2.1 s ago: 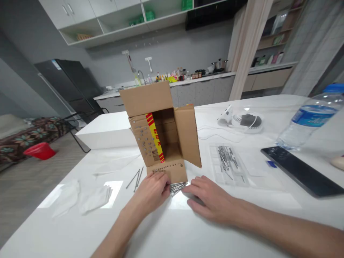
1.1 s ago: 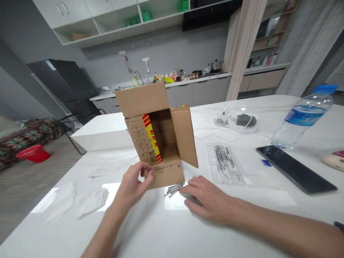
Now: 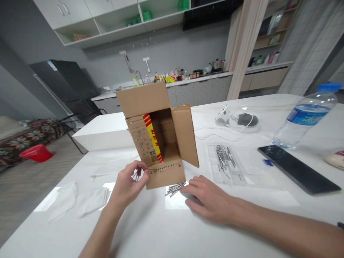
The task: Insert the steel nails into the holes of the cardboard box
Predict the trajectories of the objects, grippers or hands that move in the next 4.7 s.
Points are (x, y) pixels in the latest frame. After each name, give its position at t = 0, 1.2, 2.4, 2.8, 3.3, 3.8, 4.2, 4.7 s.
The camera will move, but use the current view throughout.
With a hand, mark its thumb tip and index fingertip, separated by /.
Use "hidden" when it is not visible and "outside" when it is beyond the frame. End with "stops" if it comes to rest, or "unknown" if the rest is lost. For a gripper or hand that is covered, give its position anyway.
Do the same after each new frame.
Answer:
left hand: (146, 170)/(145, 172) (167, 186)/(168, 190) (151, 170)/(150, 172) (147, 170)/(147, 170) (148, 170)/(148, 171) (157, 172)/(159, 173) (155, 171)/(155, 173) (165, 180)/(163, 184)

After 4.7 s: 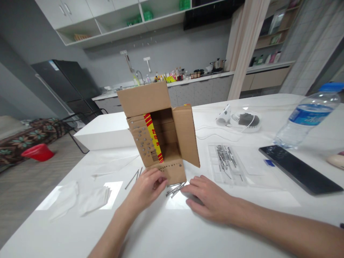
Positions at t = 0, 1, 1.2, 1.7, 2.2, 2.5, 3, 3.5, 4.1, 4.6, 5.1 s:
steel nail: hidden (172, 176) (166, 172) (159, 168) (157, 167) (157, 166) (160, 167) hidden hidden hidden hidden
steel nail: hidden hidden hidden hidden hidden hidden hidden hidden hidden (170, 175) (163, 168)
left hand: (166, 180)/(164, 184) (165, 179)/(163, 183) (159, 174)/(159, 177) (153, 169)/(154, 170) (151, 168)/(151, 169) (150, 168)/(150, 169) (155, 170)/(157, 170) (159, 173)/(161, 174) (170, 187)/(170, 190) (165, 177)/(164, 182) (157, 171)/(157, 172)

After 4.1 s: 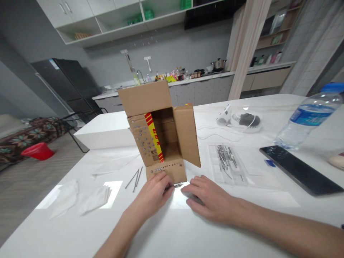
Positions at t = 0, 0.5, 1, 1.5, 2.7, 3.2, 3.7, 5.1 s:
steel nail: hidden (170, 175) (163, 168) (160, 167) (160, 167) (163, 167) hidden hidden
left hand: (170, 186)/(171, 190) (165, 177)/(164, 181) (157, 170)/(157, 172) (154, 169)/(154, 170) (154, 169)/(154, 169) (159, 172)/(162, 169) (162, 174)/(163, 174) (165, 183)/(165, 188)

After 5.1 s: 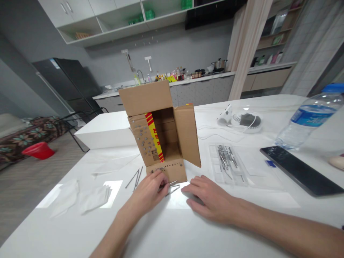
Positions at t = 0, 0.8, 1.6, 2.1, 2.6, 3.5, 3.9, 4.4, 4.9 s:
steel nail: (173, 183) (173, 185) (165, 169) stops
left hand: (165, 183)/(165, 188) (167, 185)/(167, 192) (160, 171)/(160, 173) (155, 169)/(154, 171) (158, 170)/(158, 169) (157, 170)/(159, 168) (160, 171)/(163, 163) (158, 170)/(158, 170) (160, 171)/(161, 173)

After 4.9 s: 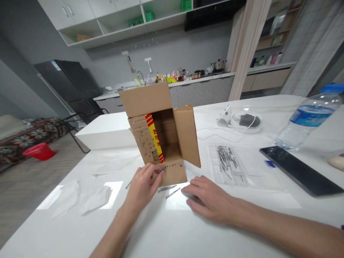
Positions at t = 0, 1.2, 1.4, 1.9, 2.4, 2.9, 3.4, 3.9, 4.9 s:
steel nail: (173, 193) (176, 189) (176, 188) (167, 173) (164, 168) (163, 166) (163, 166) (163, 167) hidden
left hand: (160, 171)/(161, 174) (170, 188)/(170, 193) (170, 184)/(170, 190) (163, 173)/(163, 175) (158, 170)/(161, 168) (157, 169)/(159, 168) (158, 170)/(158, 169) (158, 170)/(159, 170) (165, 177)/(167, 177)

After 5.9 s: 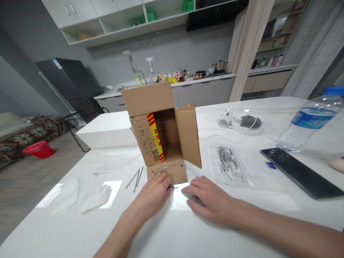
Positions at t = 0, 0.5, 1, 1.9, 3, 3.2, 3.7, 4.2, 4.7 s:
steel nail: (174, 188) (174, 186) (169, 176) (169, 177) (167, 180) (167, 180) (168, 178) (169, 198) (172, 193)
left hand: (170, 186)/(170, 191) (168, 182)/(169, 187) (166, 177)/(168, 179) (168, 178)/(169, 179) (169, 183)/(170, 184) (169, 183)/(170, 184) (167, 181)/(169, 179) (169, 184)/(167, 187) (176, 193)/(172, 196)

